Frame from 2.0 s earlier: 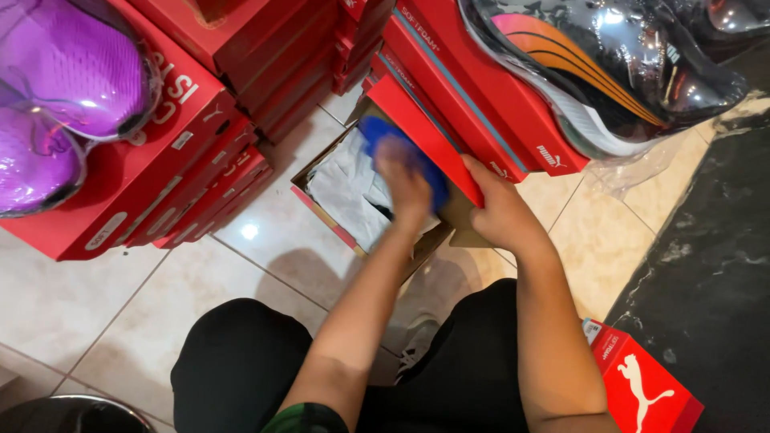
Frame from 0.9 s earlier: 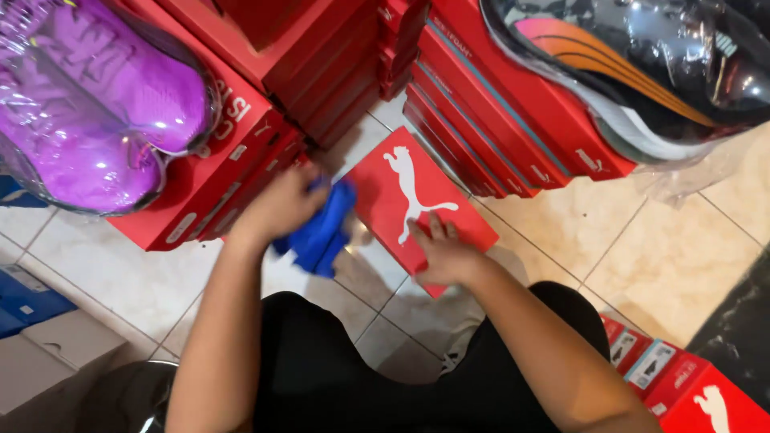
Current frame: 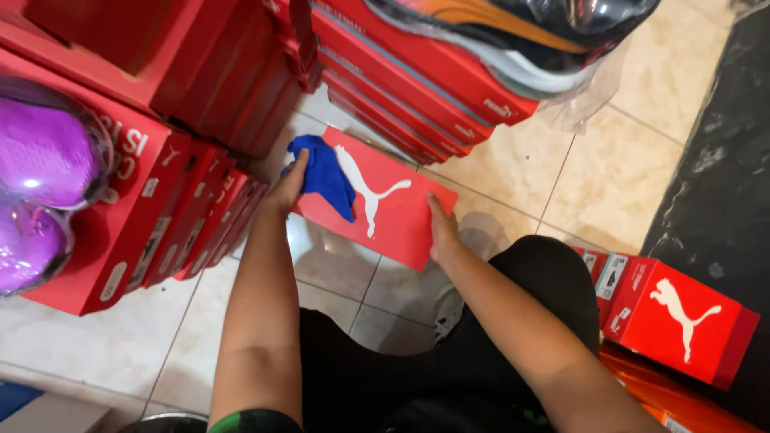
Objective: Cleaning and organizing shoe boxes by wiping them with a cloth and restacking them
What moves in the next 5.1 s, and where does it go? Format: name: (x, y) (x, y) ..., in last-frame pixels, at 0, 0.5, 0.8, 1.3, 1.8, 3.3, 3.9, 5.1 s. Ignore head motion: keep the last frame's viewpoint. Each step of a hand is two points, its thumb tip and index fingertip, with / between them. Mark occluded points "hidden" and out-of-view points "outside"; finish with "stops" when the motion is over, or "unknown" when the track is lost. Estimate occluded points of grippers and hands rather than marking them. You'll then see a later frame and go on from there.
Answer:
blue cloth: (322, 174) (327, 188) (342, 217) (427, 238) (573, 230) (663, 311) (570, 256) (369, 178)
red Puma shoe box: (375, 198) (394, 204) (420, 225) (495, 237) (633, 245) (766, 353) (759, 351) (672, 336)
left hand: (312, 146)/(302, 161) (358, 167)/(324, 172) (367, 220)/(341, 206) (441, 240)/(430, 222) (641, 234)/(567, 202) (706, 325)/(658, 301) (583, 252)/(570, 245) (314, 192)/(303, 176)
right hand: (421, 182)/(433, 196) (441, 180)/(452, 186) (480, 194)/(486, 189) (569, 209)/(548, 210) (745, 211)/(695, 224) (756, 281)/outside (679, 287)/(750, 291) (332, 199)/(328, 169)

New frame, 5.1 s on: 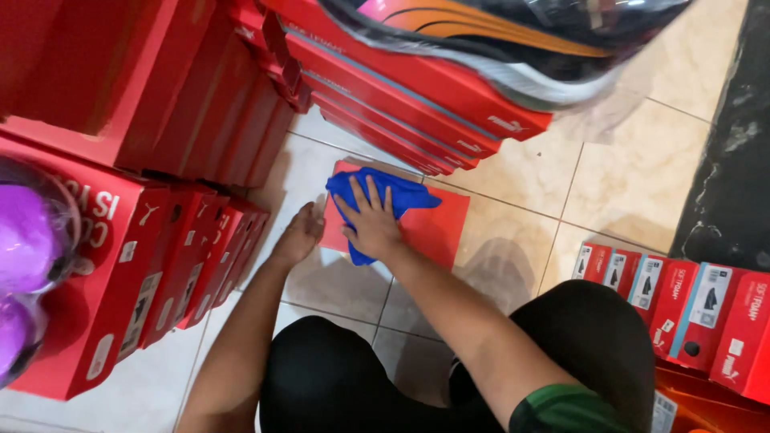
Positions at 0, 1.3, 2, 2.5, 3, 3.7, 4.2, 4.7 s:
blue cloth: (379, 202) (367, 205) (400, 294) (337, 239) (291, 275) (387, 317) (298, 260) (294, 265)
red Puma shoe box: (397, 220) (350, 231) (353, 225) (355, 221) (342, 228) (340, 222) (372, 222) (375, 227)
left hand: (323, 220)/(311, 203) (322, 224)/(322, 202) (323, 222)/(324, 200) (280, 234)/(286, 201) (274, 272)/(258, 271) (380, 289)/(374, 274) (295, 250)/(291, 243) (314, 233)/(307, 220)
right hand: (343, 228)/(336, 197) (343, 182)/(350, 174) (409, 261)/(405, 269) (349, 234)/(349, 213) (333, 240)/(330, 197) (328, 227)/(332, 187) (360, 235)/(358, 195) (359, 239)/(357, 198)

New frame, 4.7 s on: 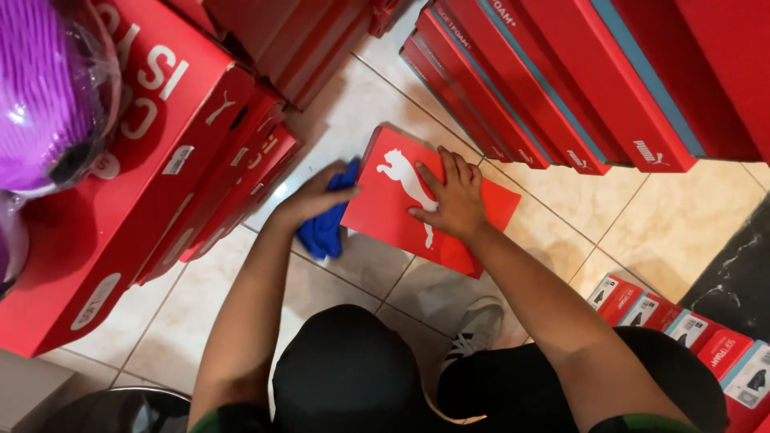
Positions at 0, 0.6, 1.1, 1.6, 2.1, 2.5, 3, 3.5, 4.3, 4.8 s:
blue cloth: (327, 219) (324, 251) (366, 233) (412, 117) (416, 128) (460, 222) (428, 158) (302, 285) (334, 271) (346, 273)
red Puma shoe box: (430, 201) (438, 206) (429, 207) (406, 202) (404, 202) (400, 204) (402, 205) (407, 206) (387, 202) (392, 209)
left hand: (365, 189)/(353, 169) (322, 203)/(337, 214) (349, 217)/(327, 176) (431, 129)/(439, 99) (452, 133)/(454, 114) (481, 255)/(484, 252) (457, 175)/(461, 171) (312, 258)/(313, 260) (359, 220)/(334, 202) (368, 218)/(355, 206)
right hand: (407, 209)/(417, 161) (436, 265)/(402, 235) (497, 212)/(485, 152) (500, 173)/(494, 128) (504, 174)/(492, 128) (506, 174)/(492, 129) (505, 172)/(495, 131) (481, 218)/(479, 157) (415, 229)/(423, 176) (422, 233)/(430, 201)

